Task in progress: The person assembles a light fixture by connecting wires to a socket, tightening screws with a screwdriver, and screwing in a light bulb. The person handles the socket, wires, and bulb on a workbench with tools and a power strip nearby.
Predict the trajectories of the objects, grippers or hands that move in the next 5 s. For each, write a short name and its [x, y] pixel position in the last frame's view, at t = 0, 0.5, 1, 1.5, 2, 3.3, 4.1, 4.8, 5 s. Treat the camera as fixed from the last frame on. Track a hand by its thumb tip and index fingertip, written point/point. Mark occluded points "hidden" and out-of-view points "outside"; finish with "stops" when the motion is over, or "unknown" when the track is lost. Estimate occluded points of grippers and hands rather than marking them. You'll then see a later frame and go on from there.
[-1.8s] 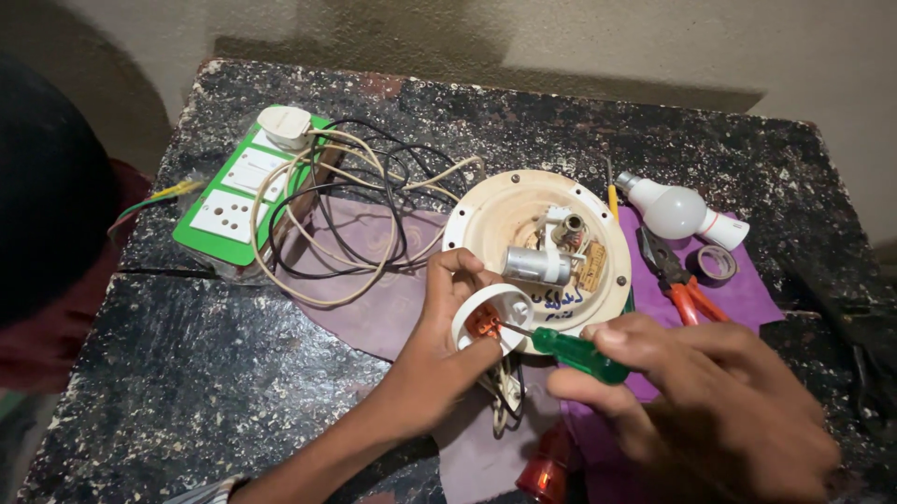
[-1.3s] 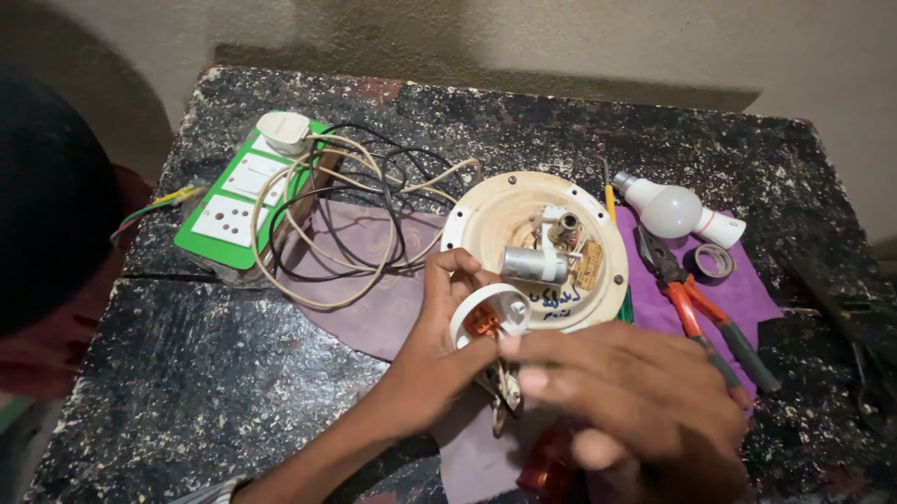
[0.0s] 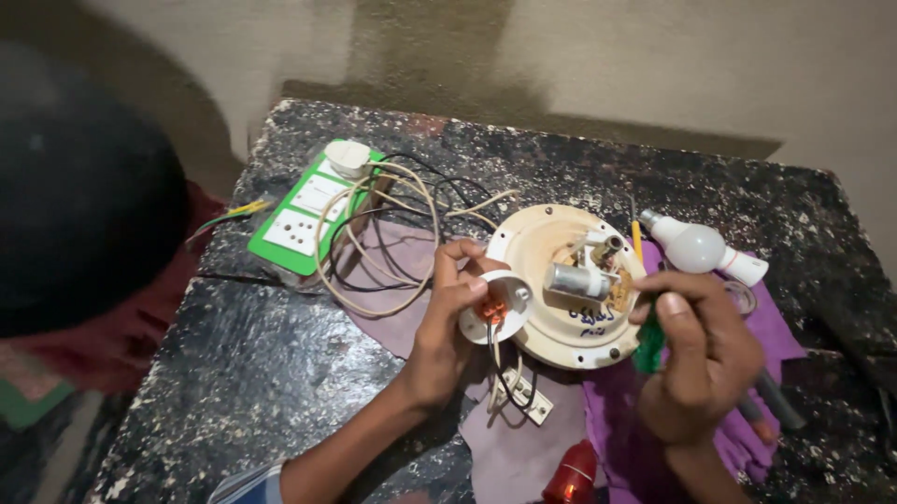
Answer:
white bulb socket with wires: [495, 305] [489, 302] [491, 307] [491, 306] [470, 301] [456, 310] [472, 343] [502, 341] [501, 346]
green-handled screwdriver: [649, 340] hidden hidden hidden hidden [494, 458] stops
left hand: [475, 286]/[483, 253] [466, 300]/[470, 241] [470, 275]/[447, 240] [469, 270]/[457, 244] [447, 255]/[465, 250] [423, 246]/[460, 263] [402, 237]/[450, 300] [467, 268]/[513, 301] [470, 269]/[515, 307]
right hand: [677, 303]/[648, 293] [481, 382]/[492, 366] [479, 384]/[500, 385] [477, 379]/[503, 385] [604, 313]/[564, 318] [536, 334]/[537, 348] [498, 367]/[522, 326] [523, 381]/[547, 362] [519, 385]/[544, 366]

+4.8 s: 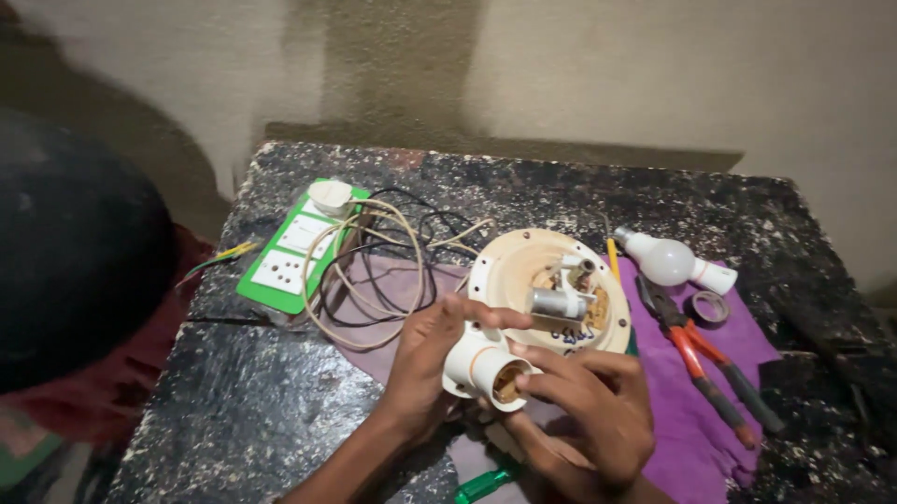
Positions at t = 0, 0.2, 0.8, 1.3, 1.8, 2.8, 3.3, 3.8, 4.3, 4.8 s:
white bulb socket with wires: [485, 367] [484, 372] [478, 357] [475, 352] [471, 367] [473, 359] [471, 357] [458, 344] [445, 334] [434, 330]
white LED light bulb: [660, 258] [660, 258] [660, 258] [660, 258] [660, 258] [660, 258] [660, 258] [660, 258] [709, 241] [546, 378]
left hand: [447, 297]/[494, 326] [450, 299]/[496, 332] [451, 294]/[482, 332] [441, 281]/[476, 321] [444, 289]/[476, 330] [452, 295]/[483, 338] [444, 291]/[476, 336] [427, 278]/[460, 315] [409, 271]/[447, 301] [400, 265]/[443, 294]
right hand: [507, 405]/[527, 385] [505, 409]/[526, 389] [485, 391]/[500, 392] [495, 386]/[504, 365] [492, 402]/[503, 372] [514, 390]/[513, 369] [502, 378]/[506, 369] [668, 261]/[679, 241] [663, 263]/[720, 226] [528, 411]/[559, 344]

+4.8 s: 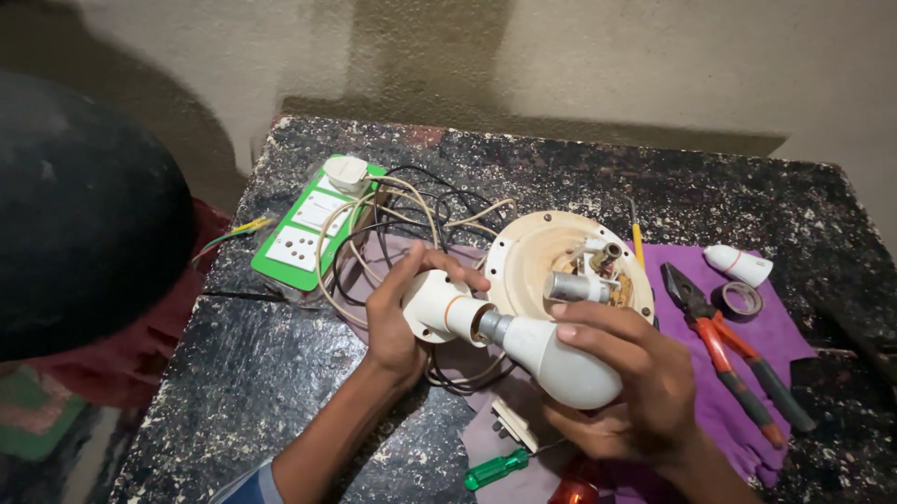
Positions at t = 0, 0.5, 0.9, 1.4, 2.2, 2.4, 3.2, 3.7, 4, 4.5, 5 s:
white bulb socket with wires: [446, 309] [445, 311] [443, 309] [438, 308] [447, 317] [450, 314] [445, 308] [433, 293] [415, 291] stops
white LED light bulb: [558, 360] [551, 371] [545, 363] [530, 356] [530, 358] [536, 362] [542, 363] [534, 351] [517, 345] [503, 358] [507, 362]
left hand: [413, 243]/[455, 274] [411, 245]/[457, 278] [407, 243]/[454, 275] [407, 246]/[444, 285] [440, 283]/[448, 309] [438, 289]/[446, 309] [441, 286]/[452, 279] [417, 260]/[438, 267] [351, 233]/[420, 266] [370, 240]/[419, 272] [376, 237]/[423, 264]
right hand: [538, 393]/[573, 325] [512, 402]/[563, 324] [526, 393]/[558, 323] [507, 388]/[539, 320] [503, 373]/[525, 324] [503, 379]/[526, 336] [502, 384]/[527, 335] [502, 389]/[550, 317] [502, 394]/[542, 309] [514, 399]/[519, 327] [491, 406]/[524, 330]

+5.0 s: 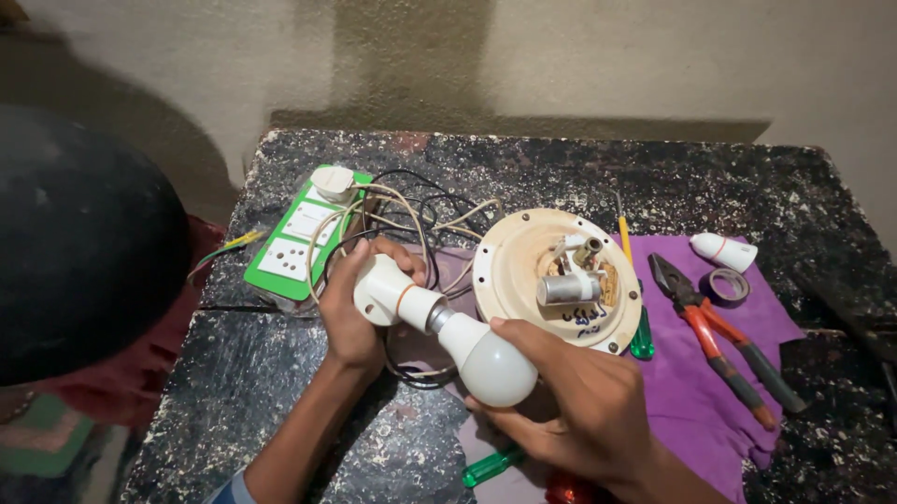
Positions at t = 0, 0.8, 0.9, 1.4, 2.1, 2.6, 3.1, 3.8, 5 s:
white bulb socket with wires: [397, 297] [398, 302] [402, 300] [416, 320] [402, 301] [447, 308] [501, 271] [455, 282] [412, 299]
white LED light bulb: [486, 360] [485, 361] [487, 362] [485, 399] [501, 359] [553, 336] [607, 312] [564, 334] [505, 369]
left hand: [354, 241]/[402, 266] [366, 254]/[400, 274] [372, 254]/[404, 276] [398, 272]/[428, 294] [388, 281]/[408, 267] [459, 341]/[428, 257] [458, 307]/[448, 285] [441, 304]/[425, 248] [429, 282]/[418, 266]
right hand: [473, 404]/[501, 327] [479, 399]/[496, 325] [476, 401]/[497, 324] [459, 438]/[472, 361] [486, 408]/[494, 343] [591, 332]/[533, 340] [666, 309]/[595, 299] [585, 355]/[546, 317] [484, 412]/[506, 329]

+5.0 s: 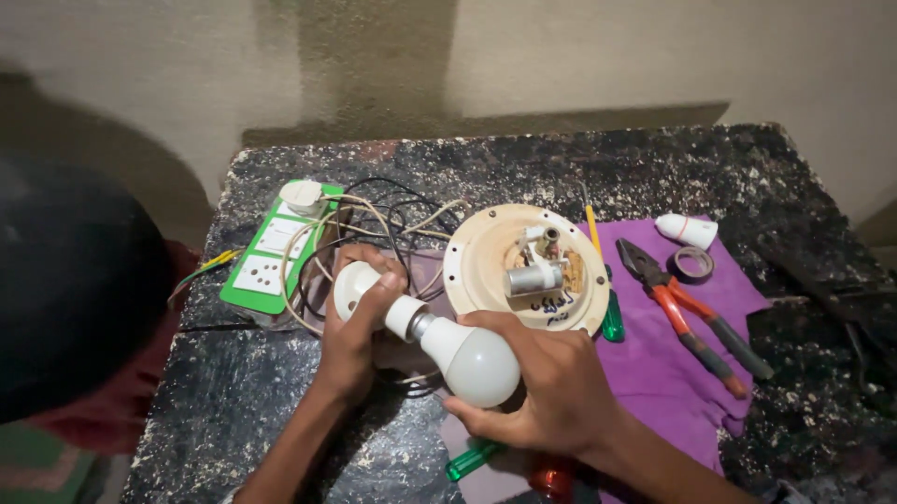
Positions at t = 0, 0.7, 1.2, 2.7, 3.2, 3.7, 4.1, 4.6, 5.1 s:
white LED light bulb: [471, 360] [491, 374] [456, 361] [445, 371] [446, 372] [450, 365] [445, 355] [449, 357] [446, 378]
left hand: [393, 282]/[383, 268] [345, 259]/[381, 257] [352, 259]/[383, 258] [363, 268]/[386, 268] [372, 272]/[391, 275] [374, 269]/[397, 273] [370, 266]/[387, 277] [372, 274]/[390, 282] [361, 271]/[385, 278]
right hand: [454, 404]/[469, 321] [473, 415]/[516, 334] [470, 409]/[446, 367] [468, 420]/[428, 365] [437, 419]/[452, 342] [440, 405]/[467, 324] [442, 402]/[451, 319] [464, 405]/[446, 346] [459, 429]/[458, 358]

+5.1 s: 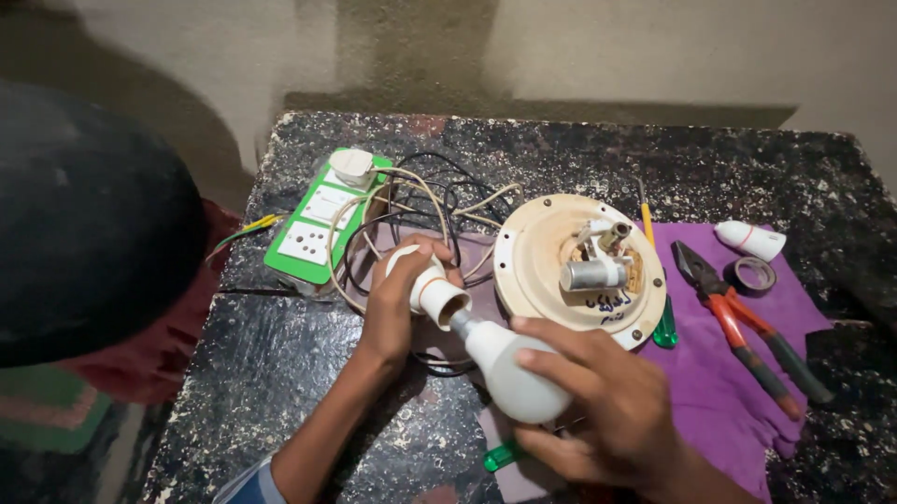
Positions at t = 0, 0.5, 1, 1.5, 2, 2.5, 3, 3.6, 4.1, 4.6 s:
white bulb socket with wires: [429, 288] [436, 294] [433, 291] [433, 295] [443, 296] [418, 288] [411, 285] [448, 282] [434, 274] [434, 274]
white LED light bulb: [516, 371] [510, 367] [513, 357] [506, 373] [523, 364] [504, 342] [502, 317] [507, 344] [520, 359] [520, 359]
silver cylindrical capacitor: [591, 274] [591, 274] [591, 274] [591, 274] [591, 274] [591, 274] [591, 274] [591, 274] [588, 276] [574, 267]
left hand: [422, 251]/[444, 260] [433, 250]/[455, 261] [437, 258]/[451, 265] [440, 260]/[453, 258] [444, 262]/[455, 259] [420, 256]/[423, 245] [409, 251]/[414, 249] [458, 260]/[442, 219] [580, 295]/[563, 269] [558, 270]/[559, 241]
right hand: [519, 424]/[538, 353] [523, 416]/[528, 343] [502, 397]/[533, 318] [488, 412]/[522, 352] [500, 399]/[551, 315] [523, 390]/[549, 319] [530, 421]/[552, 383] [580, 393]/[573, 368] [658, 250]/[634, 256] [632, 263]/[607, 264]

